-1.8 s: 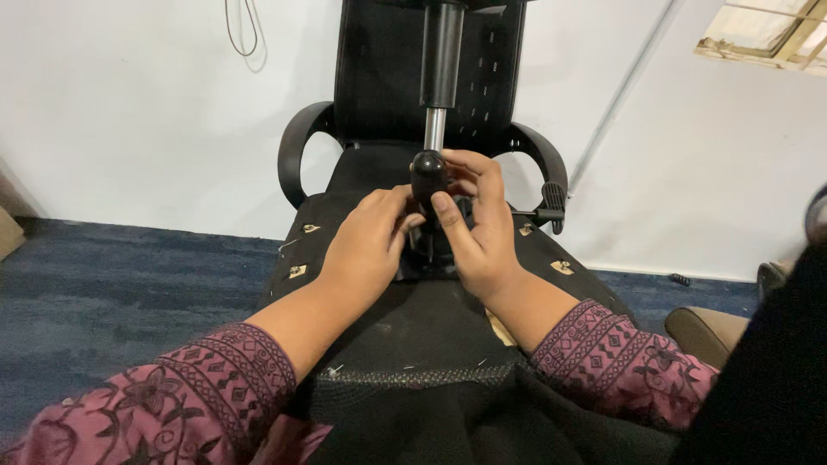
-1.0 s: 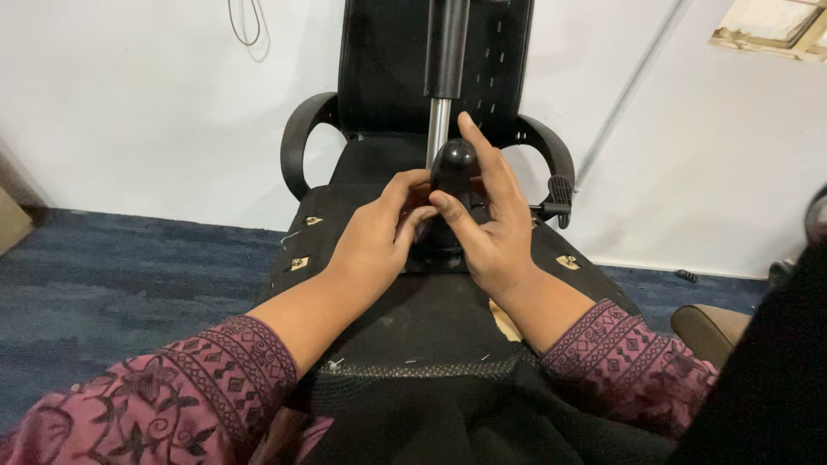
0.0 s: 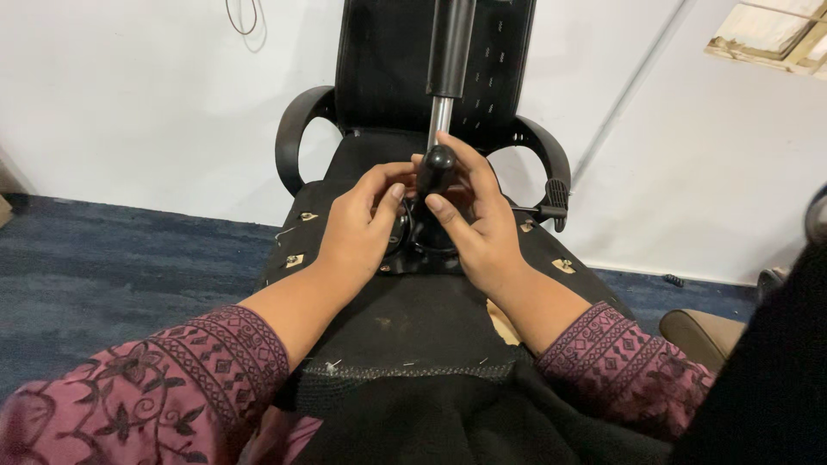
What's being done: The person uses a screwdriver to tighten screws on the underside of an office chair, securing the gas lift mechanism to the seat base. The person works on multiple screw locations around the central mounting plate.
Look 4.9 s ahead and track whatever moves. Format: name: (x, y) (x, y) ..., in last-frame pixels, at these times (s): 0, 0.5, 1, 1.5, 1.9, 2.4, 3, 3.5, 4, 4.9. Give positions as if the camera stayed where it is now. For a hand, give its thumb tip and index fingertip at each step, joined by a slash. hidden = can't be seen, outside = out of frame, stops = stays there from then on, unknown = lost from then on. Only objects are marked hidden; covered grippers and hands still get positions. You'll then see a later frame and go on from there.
left hand: (401, 188)/(414, 171) (407, 201)/(418, 177) (411, 215)/(421, 190) (412, 210)/(418, 189) (417, 210)/(416, 185) (417, 209)/(418, 185) (436, 239)/(416, 203) (419, 208)/(423, 180) (419, 211)/(415, 186) (408, 207)/(416, 183)
right hand: (429, 199)/(442, 134) (424, 205)/(434, 158) (419, 211)/(426, 161) (419, 204)/(437, 160) (423, 207)/(437, 151) (426, 203)/(443, 156) (430, 204)/(443, 157) (433, 202)/(439, 149) (426, 202)/(447, 165) (425, 207)/(444, 162)

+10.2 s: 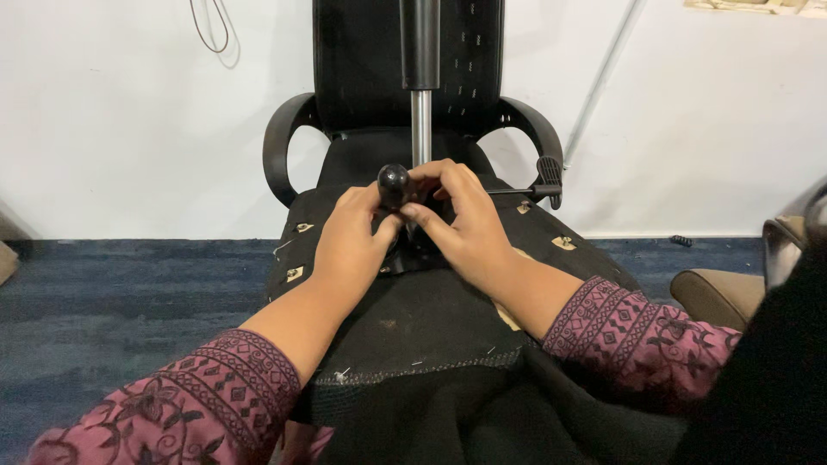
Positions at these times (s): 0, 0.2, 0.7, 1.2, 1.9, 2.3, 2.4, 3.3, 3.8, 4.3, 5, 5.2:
black-handled screwdriver: (397, 198) (403, 192) (408, 194) (407, 183) (409, 184) (408, 178) (403, 181) (403, 192) (405, 186) (407, 182) stops
right hand: (407, 210)/(410, 178) (416, 201)/(420, 169) (404, 211)/(422, 169) (408, 201)/(419, 154) (407, 209)/(419, 159) (413, 200)/(418, 151) (412, 200)/(418, 152) (402, 215)/(414, 170) (410, 203)/(415, 162) (413, 198)/(419, 154) (413, 199)/(424, 162) (412, 201)/(426, 161)

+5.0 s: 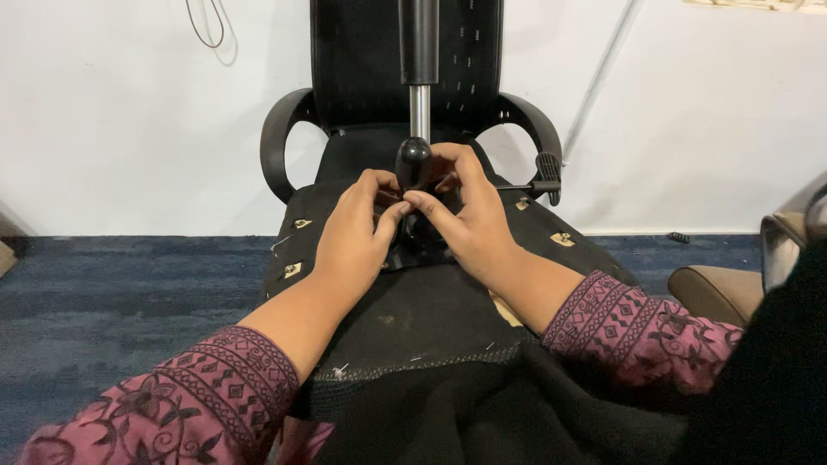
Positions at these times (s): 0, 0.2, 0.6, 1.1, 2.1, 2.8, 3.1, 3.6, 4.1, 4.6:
black-handled screwdriver: (411, 178) (412, 180) (410, 182) (416, 186) (411, 181) (405, 185) (407, 186) (418, 181) (414, 182) (401, 197)
right hand: (412, 195)/(424, 158) (411, 197)/(425, 157) (415, 197)/(421, 154) (407, 208)/(421, 164) (416, 195)/(420, 149) (408, 204)/(416, 162) (409, 201)/(419, 161) (412, 199)/(430, 156) (414, 198)/(431, 163) (402, 213)/(409, 175)

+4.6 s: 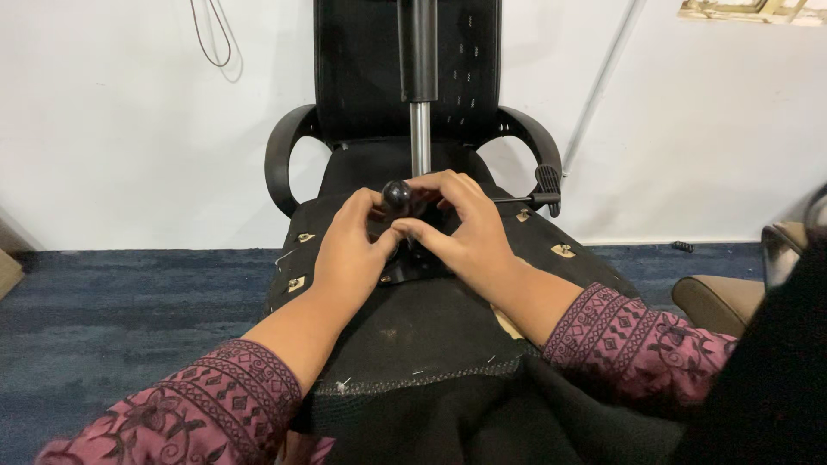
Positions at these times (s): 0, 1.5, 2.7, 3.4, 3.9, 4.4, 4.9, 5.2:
black-handled screwdriver: (399, 209) (412, 208) (416, 207) (413, 204) (414, 202) (413, 205) (408, 206) (413, 200)
left hand: (404, 225)/(388, 211) (403, 229)/(399, 204) (407, 228)/(409, 190) (402, 225)/(404, 198) (404, 224)/(404, 199) (402, 226)/(401, 202) (405, 227)/(396, 206) (401, 220)/(396, 200)
right hand: (401, 226)/(408, 188) (396, 226)/(417, 181) (404, 223)/(414, 180) (404, 222)/(428, 168) (405, 220)/(423, 177) (401, 224)/(414, 179) (404, 224)/(411, 185) (413, 215)/(416, 172)

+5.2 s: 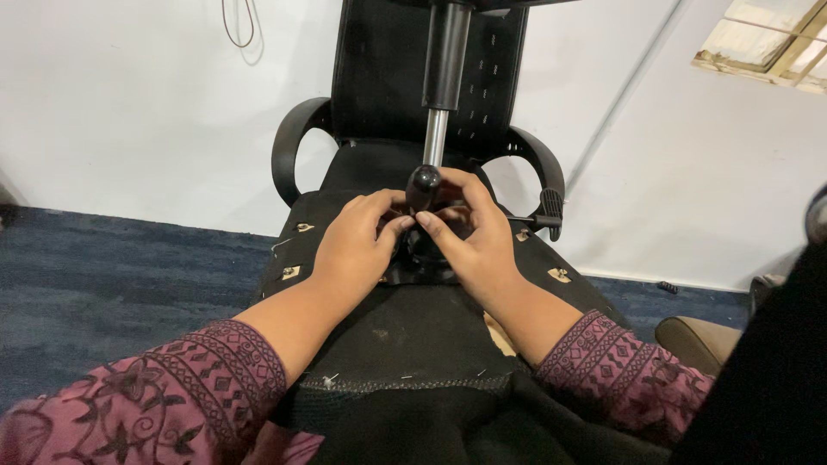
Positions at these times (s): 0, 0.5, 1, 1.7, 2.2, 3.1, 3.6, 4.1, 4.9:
right hand: (421, 217)/(429, 175) (422, 212)/(436, 174) (422, 211)/(436, 174) (422, 212)/(442, 174) (412, 224)/(438, 177) (420, 211)/(437, 164) (424, 212)/(439, 155) (425, 208)/(438, 167) (416, 216)/(433, 169)

